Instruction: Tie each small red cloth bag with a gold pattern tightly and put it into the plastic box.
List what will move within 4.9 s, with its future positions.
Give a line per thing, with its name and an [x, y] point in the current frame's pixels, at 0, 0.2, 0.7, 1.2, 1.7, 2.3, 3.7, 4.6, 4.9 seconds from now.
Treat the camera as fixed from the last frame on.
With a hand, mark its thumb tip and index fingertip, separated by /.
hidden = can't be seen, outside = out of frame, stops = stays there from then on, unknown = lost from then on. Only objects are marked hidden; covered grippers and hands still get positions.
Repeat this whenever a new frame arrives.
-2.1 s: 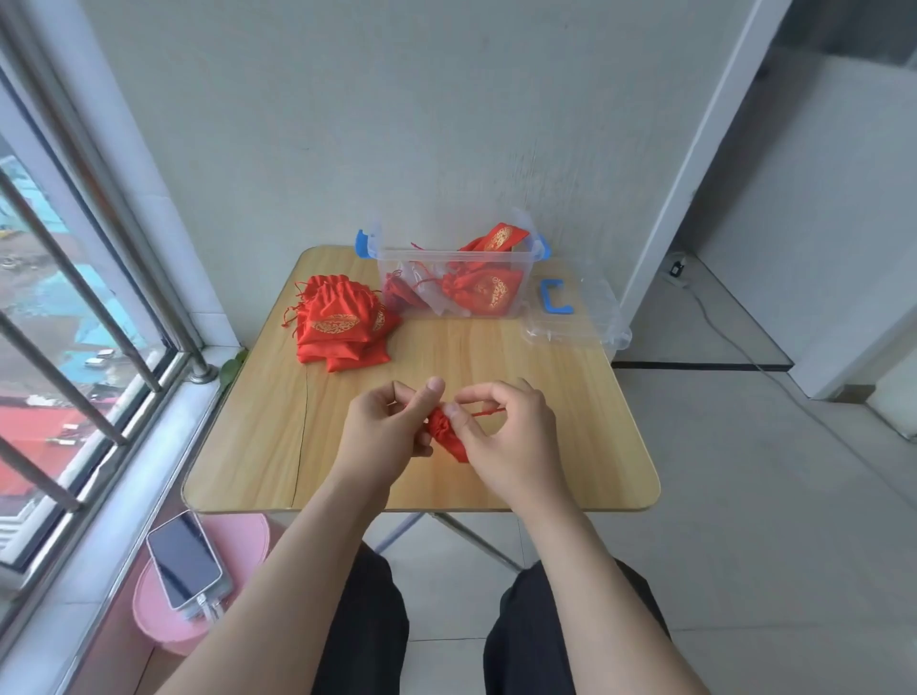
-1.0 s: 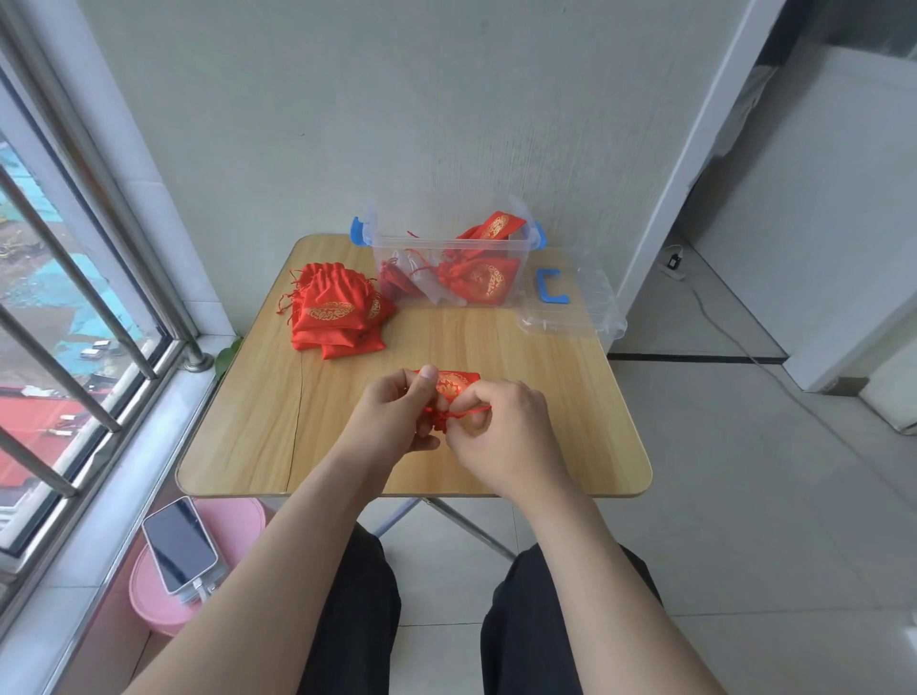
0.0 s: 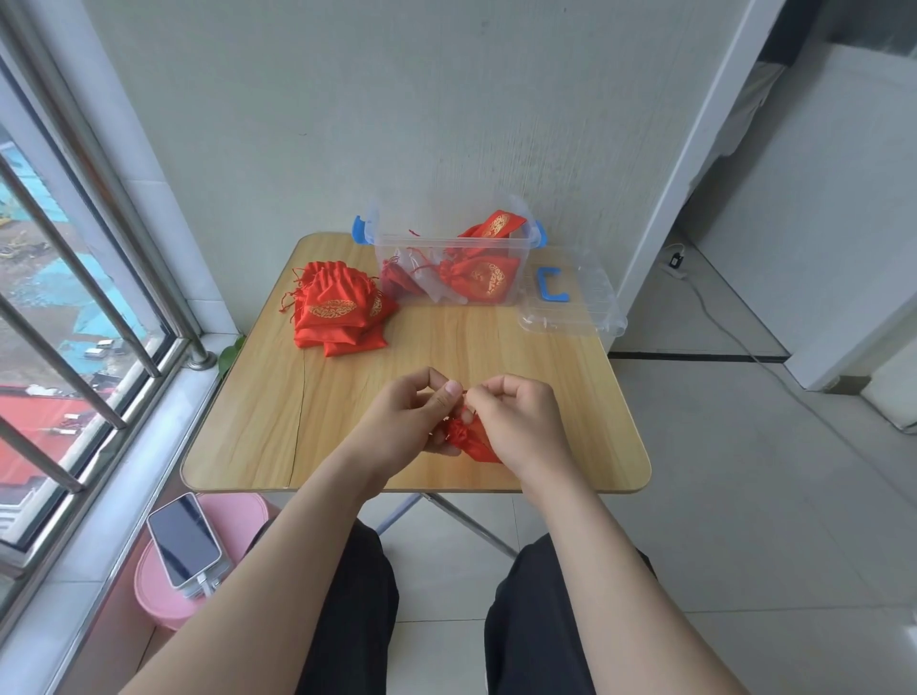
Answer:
small red drawstring bag with gold pattern: [470, 434] [468, 419] [446, 392] [444, 390] [447, 404] [447, 416] [461, 430] [467, 461] [478, 463]
left hand: [460, 386]/[456, 412] [464, 410]/[464, 410] [439, 411]/[447, 419] [453, 440]/[455, 450] [449, 418]/[452, 434] [445, 415]/[453, 425] [430, 408]/[442, 406] [448, 403]/[454, 399] [447, 410]/[448, 409]
right hand: [469, 393]/[467, 408] [475, 394]/[471, 406] [484, 415]/[467, 423] [471, 398]/[459, 422] [459, 414]/[456, 401] [448, 415]/[441, 409] [457, 420]/[450, 424] [461, 411]/[454, 412] [461, 411]/[457, 416]

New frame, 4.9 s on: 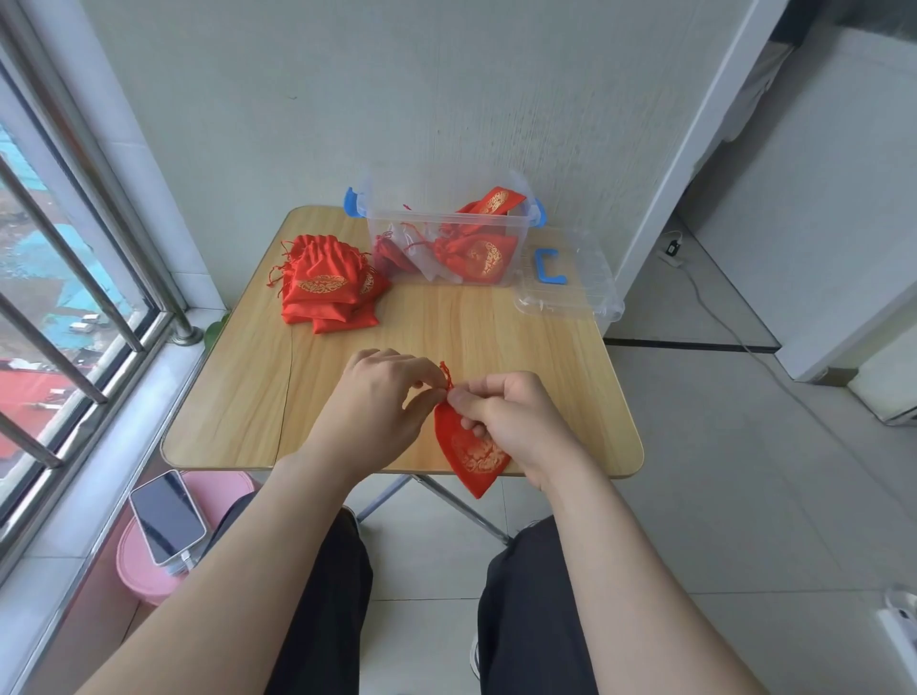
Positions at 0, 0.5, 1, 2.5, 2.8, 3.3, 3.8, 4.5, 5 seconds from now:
small red drawstring bag with gold pattern: [470, 446] [460, 444] [467, 451] [464, 438] [460, 433] [457, 420] [448, 423] [442, 428] [455, 352]
left hand: [440, 391]/[441, 389] [430, 392]/[411, 415] [440, 387]/[438, 399] [445, 361]/[438, 392] [433, 374]/[426, 384] [418, 374]/[446, 372] [427, 361]/[423, 386] [404, 355]/[415, 354] [418, 326]/[446, 324]
right hand: [454, 392]/[450, 397] [439, 401]/[433, 404] [449, 385]/[444, 391] [447, 382]/[442, 388] [449, 383]/[446, 382] [450, 386]/[448, 388] [436, 404]/[437, 390] [445, 418]/[447, 374] [480, 335]/[465, 337]

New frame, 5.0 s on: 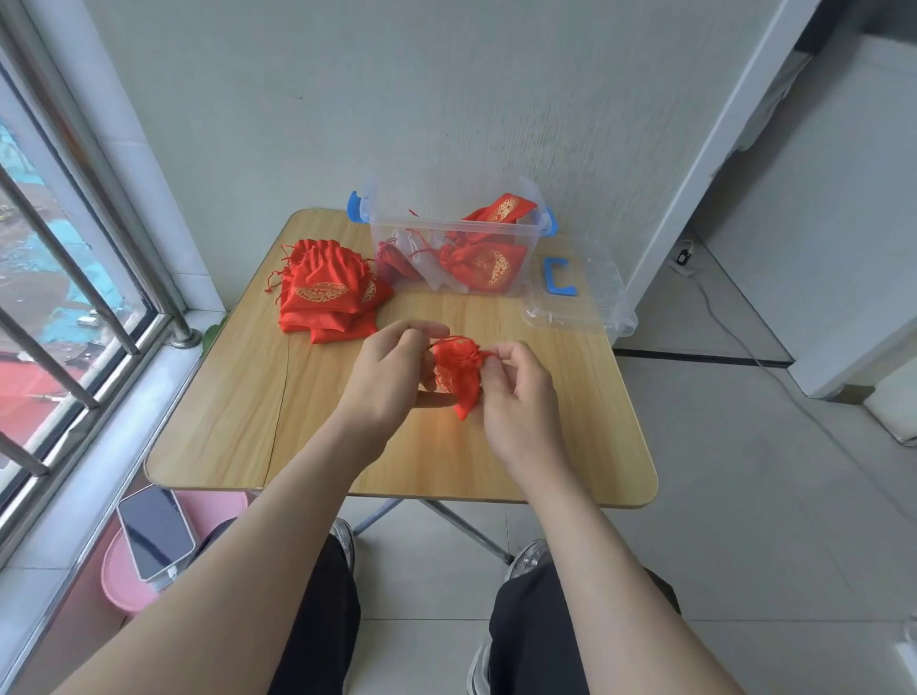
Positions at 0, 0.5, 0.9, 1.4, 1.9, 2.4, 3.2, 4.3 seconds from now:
small red drawstring bag with gold pattern: [458, 370] [476, 316] [482, 215] [481, 199] [493, 214] stops
small red drawstring bag with gold pattern: [322, 282] [322, 282] [322, 282] [322, 282] [331, 260] [437, 255] [456, 293] [430, 287]
left hand: [420, 342]/[450, 341] [457, 297]/[461, 300] [376, 292]/[368, 272] [355, 312]/[337, 287] [325, 281]/[332, 282] [430, 284]/[432, 287] [411, 246]/[433, 256] [402, 246]/[409, 244]
right hand: [486, 353]/[470, 355] [495, 320]/[504, 293] [490, 210]/[484, 188] [481, 188]/[478, 186] [460, 255]/[458, 237] [445, 264]/[429, 264] [474, 285]/[465, 266] [474, 287]/[464, 288]

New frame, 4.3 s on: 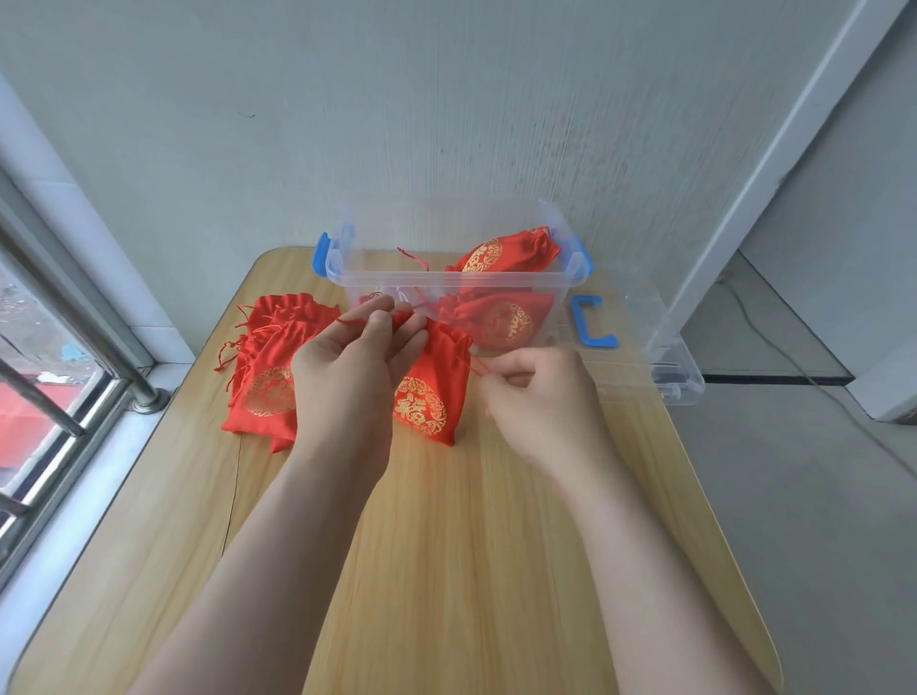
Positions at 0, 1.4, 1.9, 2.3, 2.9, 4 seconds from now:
small red drawstring bag with gold pattern: [426, 381] [443, 445] [446, 453] [446, 453] [438, 456] [441, 447]
left hand: [382, 321]/[394, 314] [424, 356]/[445, 348] [458, 359]/[469, 372] [456, 377]/[473, 384] [450, 358]/[455, 394] [451, 392]/[444, 373]
right hand: [488, 373]/[474, 375] [492, 353]/[490, 309] [472, 342]/[480, 312] [470, 364]/[479, 329] [467, 370]/[481, 347] [484, 377]/[464, 375]

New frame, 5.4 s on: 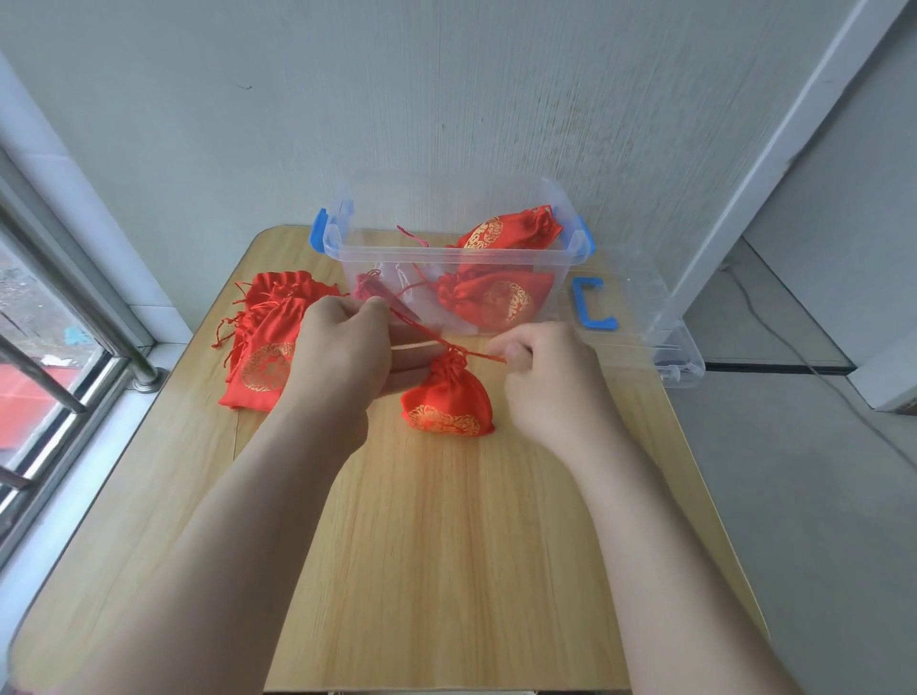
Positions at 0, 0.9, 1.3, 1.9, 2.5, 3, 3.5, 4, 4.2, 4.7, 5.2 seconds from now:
small red drawstring bag with gold pattern: [447, 398] [442, 439] [439, 447] [436, 420] [440, 406] [442, 403] [442, 396] [446, 401] [447, 395] [450, 400] [461, 410]
left hand: [376, 310]/[411, 321] [386, 358]/[408, 367] [434, 387]/[437, 410] [421, 462]/[409, 466] [428, 428]/[417, 441] [446, 378]/[450, 390] [433, 363]/[448, 385] [450, 353]/[440, 378] [450, 365]/[450, 380] [446, 383]/[443, 404] [456, 411]/[460, 427]
right hand: [517, 349]/[488, 340] [453, 405]/[503, 429] [476, 414]/[495, 463] [456, 435]/[484, 456] [463, 436]/[473, 426] [452, 408]/[473, 420] [459, 374]/[448, 380] [452, 372]/[463, 383] [470, 358]/[470, 372] [487, 369]/[462, 365] [482, 359]/[459, 355]

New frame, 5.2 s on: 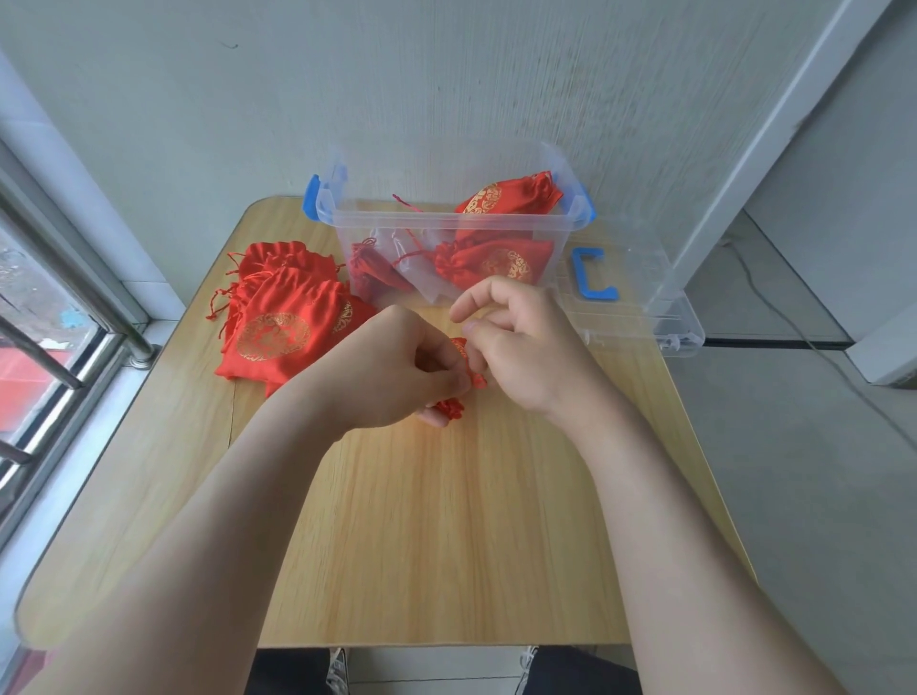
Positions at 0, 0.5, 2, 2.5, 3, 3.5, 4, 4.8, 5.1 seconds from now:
small red drawstring bag with gold pattern: [458, 377] [435, 361] [436, 363] [445, 356] [464, 356] [473, 358] [471, 362] [479, 372] [480, 378]
left hand: [454, 378]/[458, 393] [440, 339]/[439, 353] [445, 345]/[430, 319] [448, 333]/[454, 316] [447, 318]/[445, 301] [443, 319]/[458, 312] [454, 327]/[459, 337] [469, 313]/[453, 345] [454, 301]/[442, 343]
right hand: [479, 325]/[457, 321] [466, 330]/[452, 302] [472, 338]/[436, 344] [470, 349]/[456, 352] [472, 336]/[467, 333] [476, 332]/[477, 326] [475, 343]/[470, 337] [482, 345]/[475, 344] [474, 336]/[461, 327]

